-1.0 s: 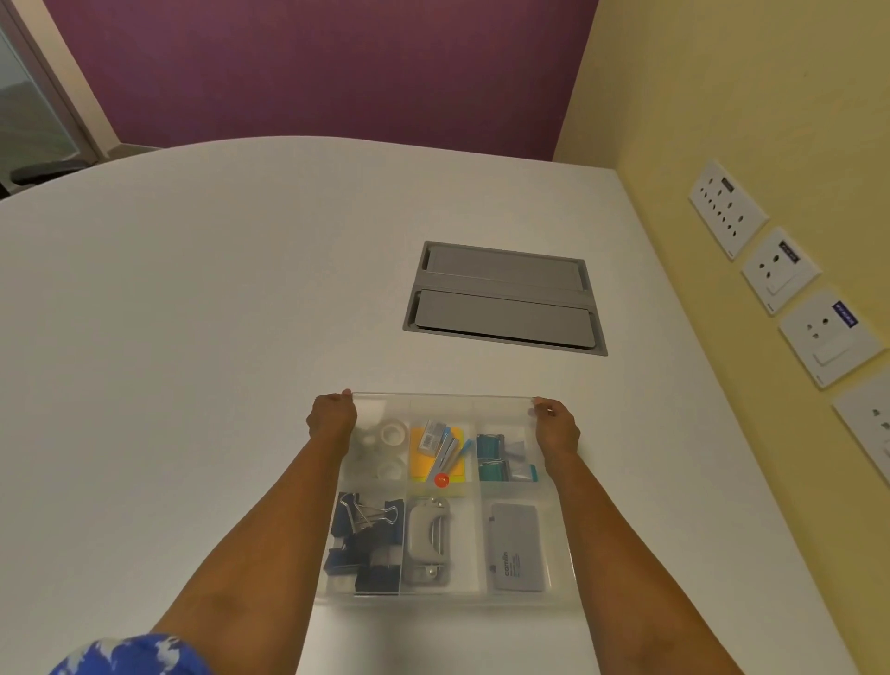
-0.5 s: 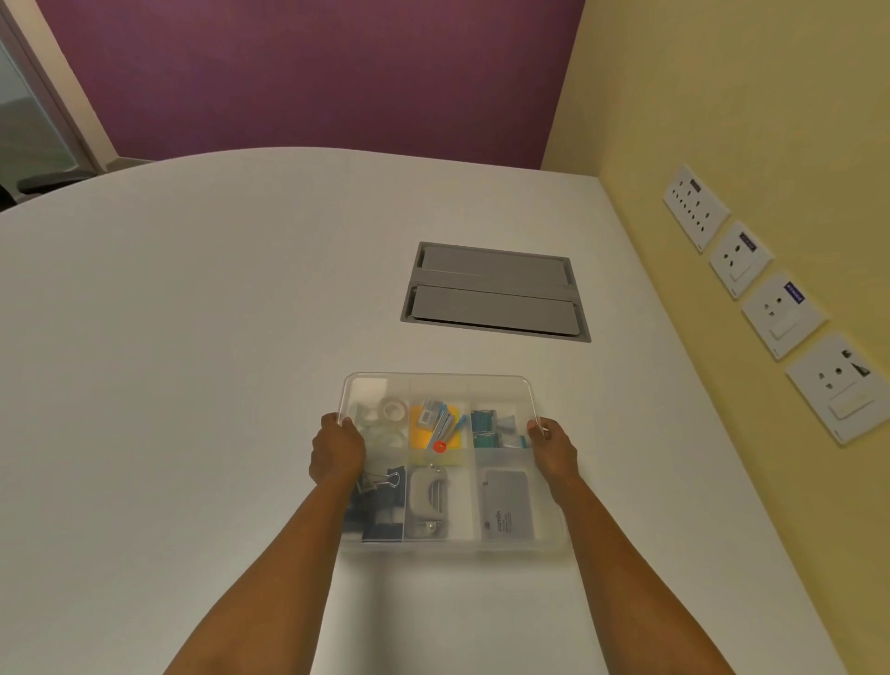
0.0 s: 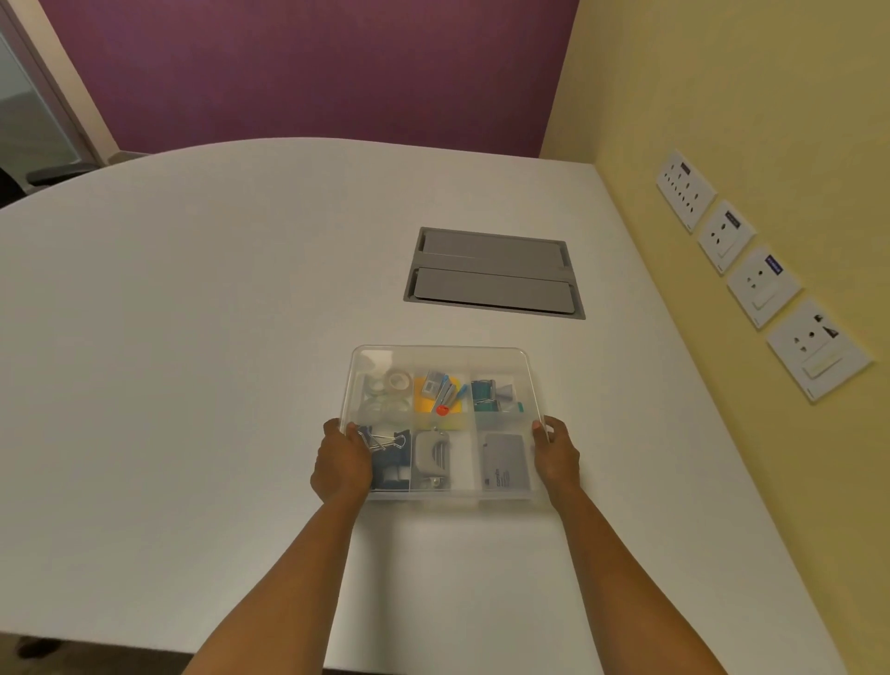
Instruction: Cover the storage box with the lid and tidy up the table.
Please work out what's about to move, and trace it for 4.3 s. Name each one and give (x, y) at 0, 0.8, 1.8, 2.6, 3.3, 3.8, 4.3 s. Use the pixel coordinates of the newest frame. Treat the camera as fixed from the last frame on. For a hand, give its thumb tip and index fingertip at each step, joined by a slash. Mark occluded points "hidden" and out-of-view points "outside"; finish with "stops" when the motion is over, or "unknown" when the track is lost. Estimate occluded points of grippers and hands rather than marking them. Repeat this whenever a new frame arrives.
left hand: (348, 426)/(338, 425) (348, 428)/(337, 428) (394, 453)/(375, 423) (442, 477)/(425, 429) (434, 375)/(423, 348) (434, 357)/(421, 336) (432, 356)/(421, 335)
right hand: (539, 422)/(542, 419) (542, 428)/(547, 422) (501, 465)/(504, 435) (462, 468)/(463, 436) (477, 381)/(489, 349) (470, 352)/(474, 337) (471, 350)/(475, 335)

